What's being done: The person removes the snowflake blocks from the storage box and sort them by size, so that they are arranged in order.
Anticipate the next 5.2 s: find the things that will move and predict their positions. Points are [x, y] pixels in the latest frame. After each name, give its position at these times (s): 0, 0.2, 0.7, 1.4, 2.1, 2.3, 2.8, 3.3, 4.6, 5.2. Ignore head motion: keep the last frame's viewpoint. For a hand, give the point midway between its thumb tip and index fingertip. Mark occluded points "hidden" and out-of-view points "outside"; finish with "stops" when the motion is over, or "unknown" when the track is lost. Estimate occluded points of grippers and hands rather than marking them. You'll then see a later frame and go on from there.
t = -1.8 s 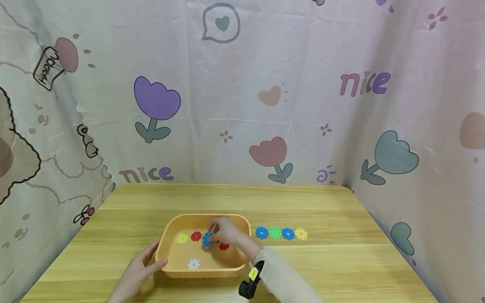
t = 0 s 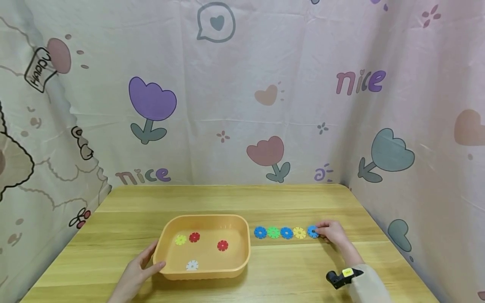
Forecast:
white snowflake block: [192, 266] [192, 266] [192, 266] [192, 266] [192, 266] [192, 266] [190, 266] [192, 263] [232, 226] [277, 218]
right hand: [313, 232] [312, 232] [312, 227] [261, 212] [192, 243] [186, 254] [184, 267] [186, 269] [226, 227] [273, 219]

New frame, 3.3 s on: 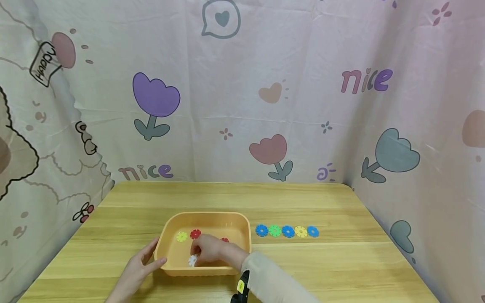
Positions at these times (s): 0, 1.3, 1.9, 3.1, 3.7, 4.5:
white snowflake block: [193, 260] [233, 224] [279, 217] [325, 231] stops
right hand: [188, 265] [228, 224] [275, 218] [324, 233] [325, 232] [299, 211]

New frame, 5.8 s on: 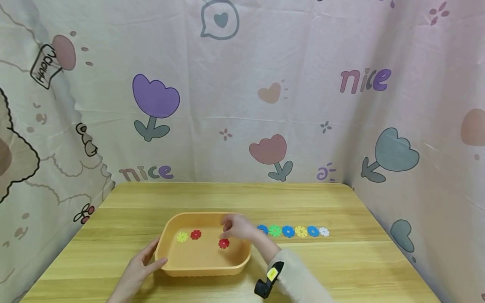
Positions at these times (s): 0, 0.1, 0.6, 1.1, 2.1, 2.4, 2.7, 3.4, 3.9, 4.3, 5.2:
red snowflake block: [224, 243] [224, 243] [222, 244] [220, 244] [224, 225] [245, 217] [273, 216] [322, 221] [335, 229] stops
right hand: [216, 234] [215, 236] [218, 247] [215, 250] [218, 226] [240, 218] [269, 216] [321, 221] [334, 230] [335, 233] [323, 221]

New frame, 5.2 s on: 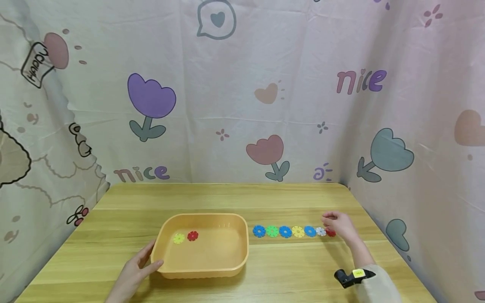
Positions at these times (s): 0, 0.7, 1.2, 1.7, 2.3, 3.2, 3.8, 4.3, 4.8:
red snowflake block: [192, 236] [192, 236] [192, 236] [192, 236] [193, 236] [195, 245] [202, 244] [232, 222] [280, 217]
right hand: [320, 221] [275, 207] [228, 211] [193, 224] [185, 236] [188, 252] [196, 244] [226, 223] [276, 218]

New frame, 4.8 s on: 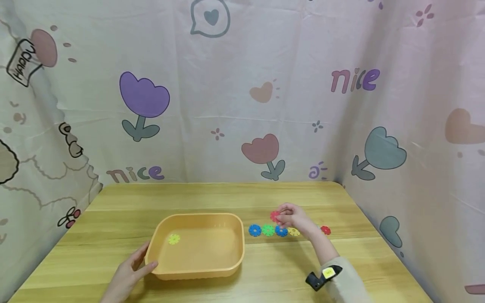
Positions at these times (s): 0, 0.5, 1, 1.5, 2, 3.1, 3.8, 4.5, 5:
red snowflake block: [276, 216] [314, 218] [335, 225] [337, 229] stops
right hand: [272, 217] [310, 219] [334, 226] [337, 232] [338, 233] [282, 200] [219, 203] [174, 225] [165, 239]

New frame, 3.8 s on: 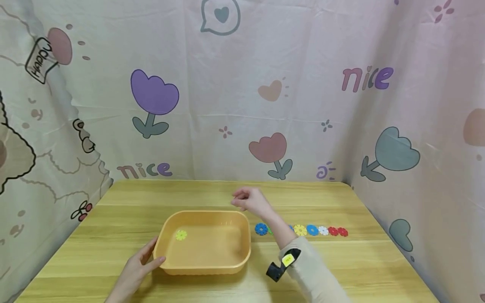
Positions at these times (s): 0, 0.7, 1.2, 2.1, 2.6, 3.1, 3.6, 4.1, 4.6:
small yellow snowflake block: [181, 235] [181, 235] [181, 234] [179, 241] [180, 248] [190, 244] [212, 230] [241, 222] [288, 221]
right hand: [226, 201] [182, 221] [173, 234] [171, 246] [174, 253] [184, 247] [204, 231] [236, 222] [285, 222]

